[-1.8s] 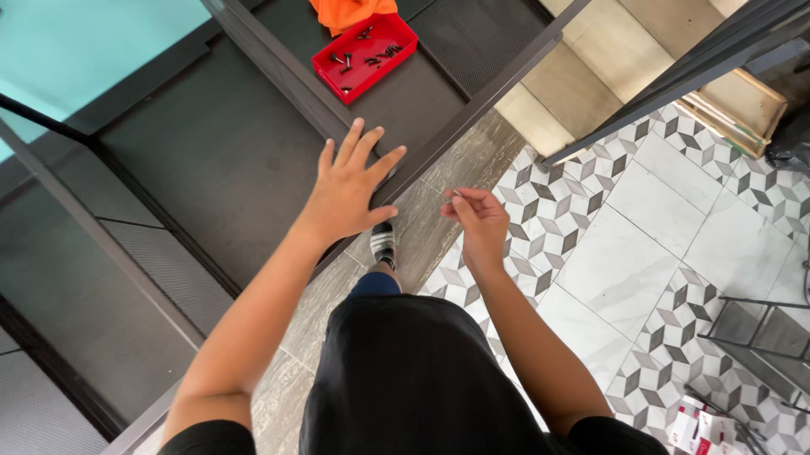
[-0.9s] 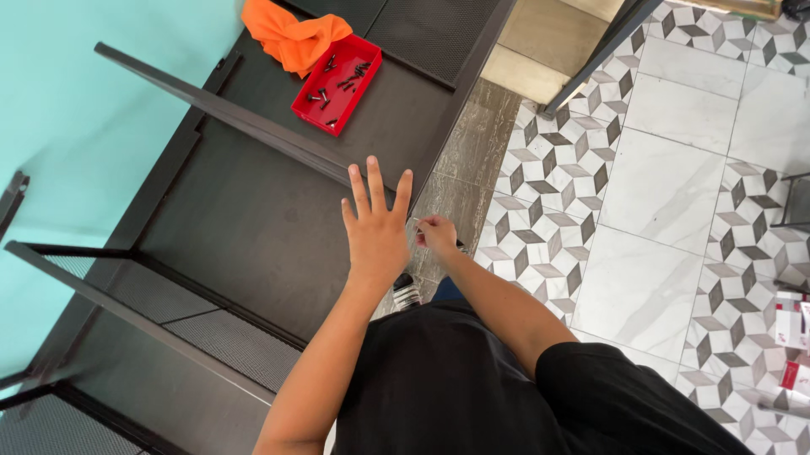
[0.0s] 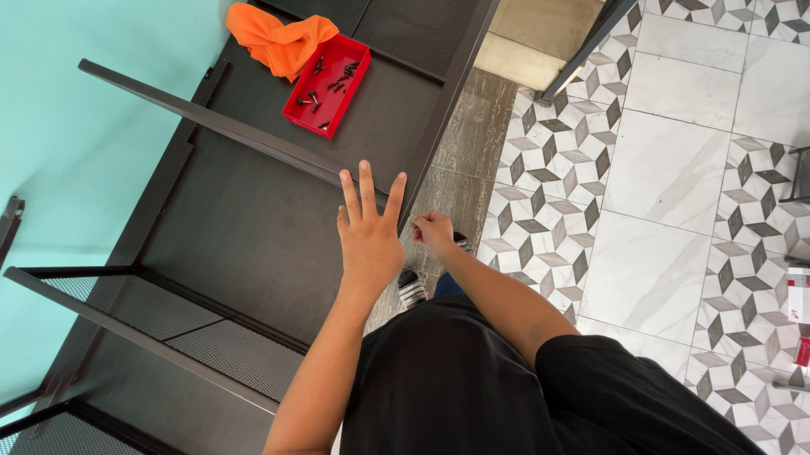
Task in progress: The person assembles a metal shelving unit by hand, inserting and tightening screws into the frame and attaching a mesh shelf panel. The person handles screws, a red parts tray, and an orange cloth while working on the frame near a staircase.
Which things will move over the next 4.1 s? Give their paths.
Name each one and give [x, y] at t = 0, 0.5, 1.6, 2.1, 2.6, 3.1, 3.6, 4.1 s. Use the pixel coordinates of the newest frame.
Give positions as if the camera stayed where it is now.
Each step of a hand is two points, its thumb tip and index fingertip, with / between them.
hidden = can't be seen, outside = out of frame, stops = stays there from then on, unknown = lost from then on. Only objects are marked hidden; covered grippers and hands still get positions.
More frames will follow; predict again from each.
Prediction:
right hand: [416, 219]/[415, 221] [417, 217]/[419, 218] [409, 229]/[417, 215] [407, 230]/[405, 225] [408, 229]/[414, 227] [417, 226]/[414, 213] [425, 214]/[424, 207] [424, 211]/[425, 203]

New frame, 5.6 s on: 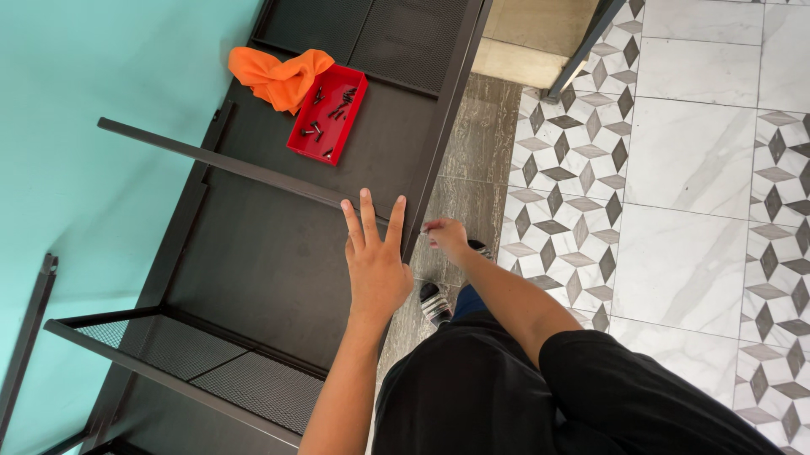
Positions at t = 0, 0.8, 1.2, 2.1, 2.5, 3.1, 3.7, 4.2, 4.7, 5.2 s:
right hand: [428, 232]/[426, 226] [423, 247]/[420, 243] [420, 253]/[424, 246] [428, 224]/[433, 217] [425, 244]/[423, 240] [421, 247]/[423, 243] [432, 226]/[435, 219] [429, 241]/[427, 238] [424, 249]/[426, 245] [431, 229]/[430, 226]

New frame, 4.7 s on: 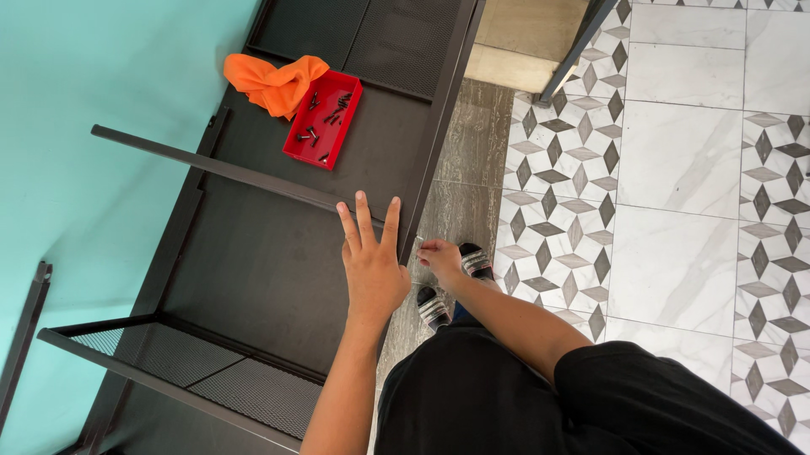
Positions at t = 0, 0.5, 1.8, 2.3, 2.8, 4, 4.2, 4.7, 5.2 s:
right hand: [420, 250]/[422, 247] [426, 231]/[425, 228] [421, 250]/[424, 245] [429, 235]/[427, 231] [429, 231]/[430, 225] [429, 237]/[426, 232] [430, 232]/[429, 227] [427, 242]/[425, 240] [425, 250]/[429, 243]

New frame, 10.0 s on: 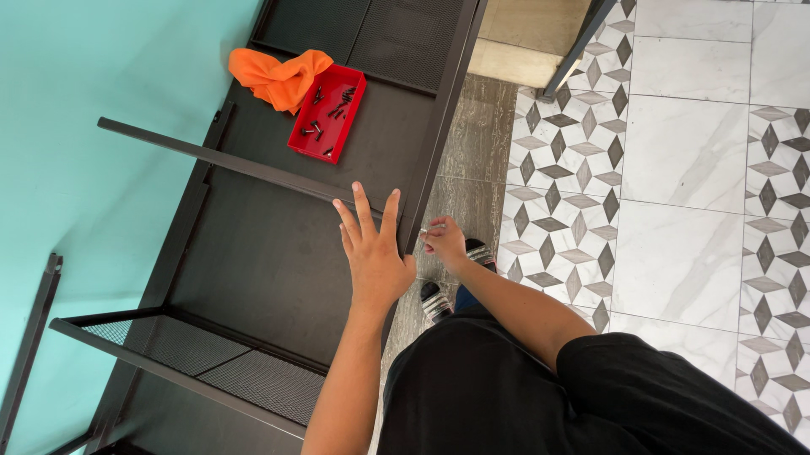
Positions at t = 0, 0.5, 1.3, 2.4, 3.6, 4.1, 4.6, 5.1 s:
black mesh shelf panel: [249, 169] [249, 169] [249, 169] [273, 223] [280, 229] stops
small silver hex key: [425, 230] [421, 229] [430, 229] [445, 226] [373, 215] [361, 181] [380, 46] [368, 30]
black screw: hidden hidden [421, 228] [437, 223] [373, 230] [355, 204] [328, 119] [317, 108]
left hand: [402, 253]/[395, 192] [401, 252]/[395, 193] [401, 227]/[378, 193] [293, 267]/[276, 272] [355, 258]/[335, 231] [350, 215]/[345, 208] [326, 125]/[322, 124] [319, 110]/[315, 111]
right hand: [423, 236]/[430, 226] [422, 231]/[423, 227] [428, 232]/[429, 228] [444, 224]/[443, 223] [386, 231]/[380, 220] [369, 203]/[361, 191] [379, 50]/[370, 41] [378, 46]/[368, 38]

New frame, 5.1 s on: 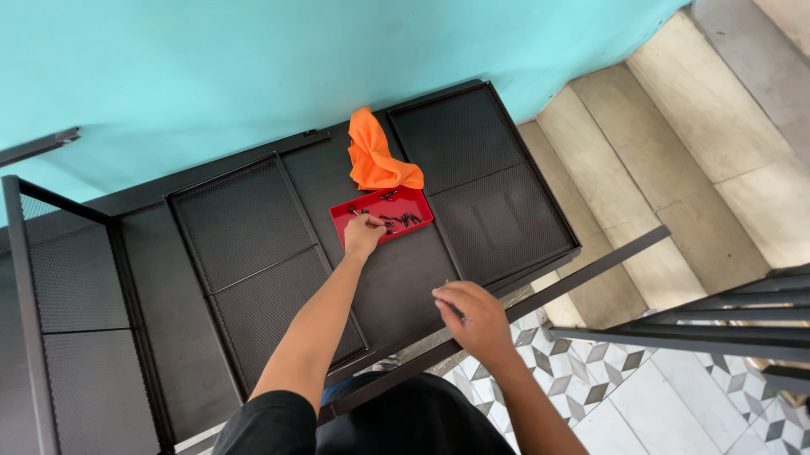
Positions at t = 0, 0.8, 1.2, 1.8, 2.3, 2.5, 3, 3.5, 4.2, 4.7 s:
black mesh shelf panel: [265, 268] [265, 268] [265, 268] [269, 262] [266, 256] [247, 246] [213, 220] [189, 146] [540, 63] [578, 57]
small silver hex key: [444, 286] hidden hidden hidden hidden hidden [326, 359] hidden hidden hidden
left hand: [383, 230]/[380, 226] [373, 236]/[373, 229] [307, 285]/[294, 270] [217, 323]/[201, 317] [213, 306]/[210, 305] [190, 281]/[191, 279] [140, 294]/[143, 284] [109, 295]/[105, 269] [452, 195]/[451, 175] [519, 144]/[518, 125]
right hand: [438, 303]/[437, 293] [436, 301]/[436, 290] [435, 302]/[433, 291] [416, 322]/[415, 310] [357, 346]/[355, 334] [337, 350]/[334, 338] [333, 344]/[331, 341] [415, 280]/[424, 267] [669, 202]/[664, 192] [665, 168]/[675, 157]

